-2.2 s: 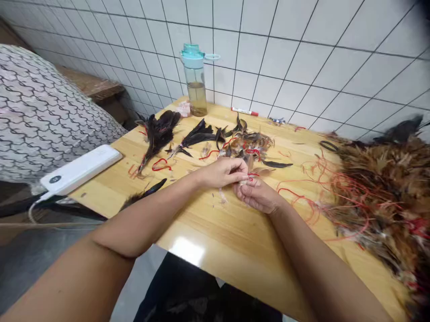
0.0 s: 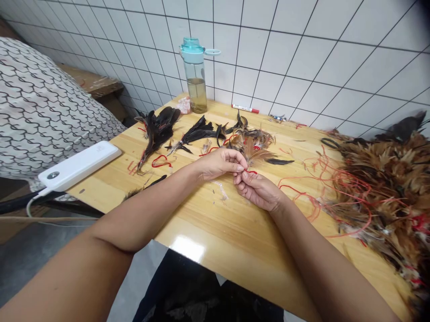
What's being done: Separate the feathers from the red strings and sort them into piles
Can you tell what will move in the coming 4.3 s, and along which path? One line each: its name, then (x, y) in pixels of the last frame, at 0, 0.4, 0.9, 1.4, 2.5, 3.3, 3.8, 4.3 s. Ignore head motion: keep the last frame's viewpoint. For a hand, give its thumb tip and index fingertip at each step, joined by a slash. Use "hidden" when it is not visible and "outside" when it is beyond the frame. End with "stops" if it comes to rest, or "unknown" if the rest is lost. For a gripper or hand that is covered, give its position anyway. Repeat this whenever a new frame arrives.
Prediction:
brown feather bundle tied with red string: (249, 165) (244, 164) (244, 172) (243, 172) (243, 171) (247, 168) (246, 162) (243, 170)
left hand: (248, 171)/(246, 169) (239, 167)/(239, 165) (241, 169)/(248, 170) (242, 167)/(249, 168) (242, 166)/(245, 169) (244, 168)/(240, 170) (235, 162)/(234, 165) (245, 165)/(239, 164)
right hand: (241, 174)/(238, 179) (252, 162)/(255, 165) (247, 171)/(242, 170) (244, 171)/(244, 173) (245, 169)/(246, 168) (248, 167)/(250, 169) (253, 166)/(254, 169) (245, 176)/(243, 178)

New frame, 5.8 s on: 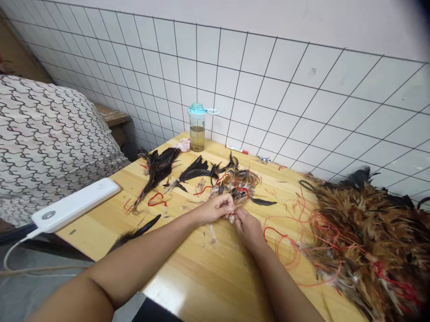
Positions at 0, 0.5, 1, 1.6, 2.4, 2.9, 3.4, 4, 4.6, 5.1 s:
brown feather bundle tied with red string: (234, 209) (234, 210) (233, 208) (235, 208) (236, 208) (231, 204) (314, 244) (381, 311) outside (354, 316)
left hand: (237, 208)/(230, 210) (236, 208)/(229, 211) (233, 207)/(228, 208) (233, 208)/(227, 209) (236, 207)/(230, 203) (235, 205)/(229, 202) (313, 250)/(308, 245) (376, 319)/(371, 307) outside (273, 224)/(280, 226)
right hand: (236, 217)/(232, 219) (237, 217)/(236, 219) (236, 216)/(236, 217) (240, 215)/(239, 216) (235, 217)/(234, 215) (228, 223)/(225, 220) (229, 218)/(226, 216) (228, 224)/(224, 219) (228, 224)/(224, 218) (236, 217)/(231, 219)

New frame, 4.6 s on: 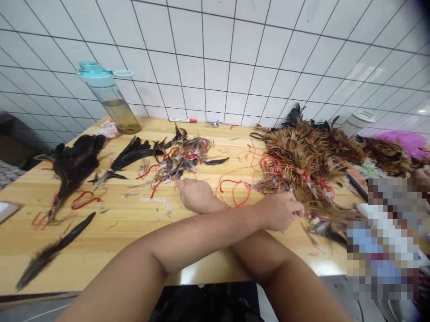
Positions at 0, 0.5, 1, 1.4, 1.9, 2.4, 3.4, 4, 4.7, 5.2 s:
brown feather bundle tied with red string: (307, 213) (286, 211) stops
left hand: (295, 214)/(300, 218) (215, 171)/(223, 170) (186, 156)/(190, 153) (180, 141)/(181, 141) (130, 157)/(134, 157) (147, 162)/(151, 163) (142, 162)/(143, 168) (133, 160)/(138, 163) (153, 166)/(158, 168) (167, 175)/(173, 179)
right hand: (183, 190)/(179, 187) (190, 182)/(188, 186) (200, 176)/(199, 176) (202, 176)/(201, 176) (205, 170)/(205, 164) (191, 181)/(191, 181) (189, 182)/(189, 185) (188, 182)/(188, 184) (184, 180)/(184, 170) (177, 183)/(175, 183)

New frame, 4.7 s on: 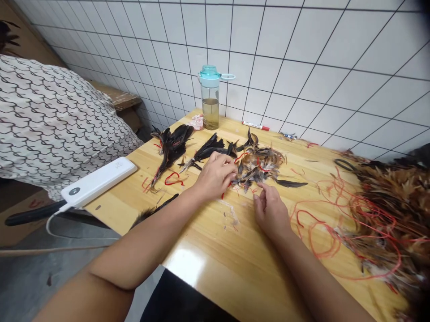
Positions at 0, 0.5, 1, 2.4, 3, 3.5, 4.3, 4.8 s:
small grey-brown feather tuft: hidden hidden hidden hidden hidden (249, 184) (252, 194) (249, 191)
left hand: (234, 172)/(236, 175) (248, 188)/(248, 193) (209, 167)/(211, 168) (243, 191)/(244, 194) (250, 193)/(246, 194) (244, 183)/(246, 181) (257, 195)/(254, 191) (256, 189)/(247, 192)
right hand: (257, 196)/(257, 185) (251, 198)/(246, 196) (258, 190)/(255, 197) (252, 194)/(246, 196) (250, 197)/(246, 200) (255, 192)/(254, 197) (251, 197)/(249, 201) (247, 199)/(244, 200)

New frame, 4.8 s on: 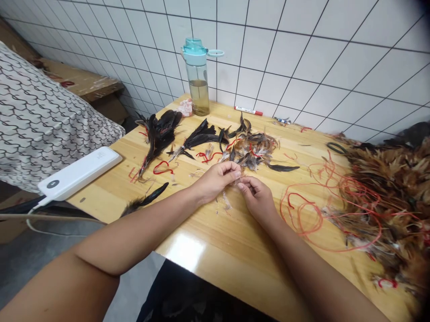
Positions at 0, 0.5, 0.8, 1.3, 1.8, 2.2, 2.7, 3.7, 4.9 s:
small grey-brown feather tuft: (241, 175) (240, 176) (242, 176) (247, 172) (244, 174) (243, 173) (244, 174) (252, 168) (244, 173)
left hand: (247, 173)/(238, 177) (247, 173)/(239, 177) (247, 173)/(239, 177) (248, 173)/(243, 174) (246, 175)/(240, 177) (247, 175)/(240, 177) (246, 174)/(240, 176) (228, 174)/(231, 176) (245, 173)/(238, 175)
right hand: (239, 184)/(236, 185) (239, 184)/(236, 181) (240, 182)/(237, 187) (246, 177)/(244, 183) (245, 179)/(242, 184) (244, 181)/(240, 184) (243, 180)/(241, 185) (250, 176)/(248, 180) (245, 179)/(244, 184)

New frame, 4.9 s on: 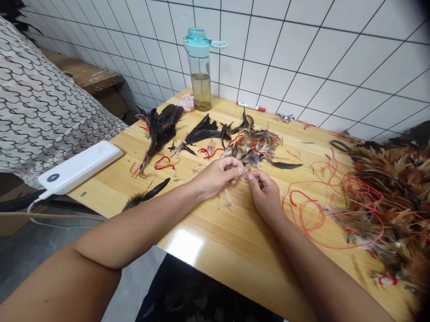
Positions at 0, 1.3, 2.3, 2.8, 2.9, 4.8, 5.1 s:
small grey-brown feather tuft: (247, 170) (247, 170) (244, 171) (258, 165) (262, 164) hidden (258, 163)
left hand: (248, 169)/(241, 171) (249, 172)/(243, 175) (248, 175)/(244, 174) (230, 154)/(232, 151) (227, 146)/(230, 145) (248, 155)/(242, 152) (258, 162)/(250, 163)

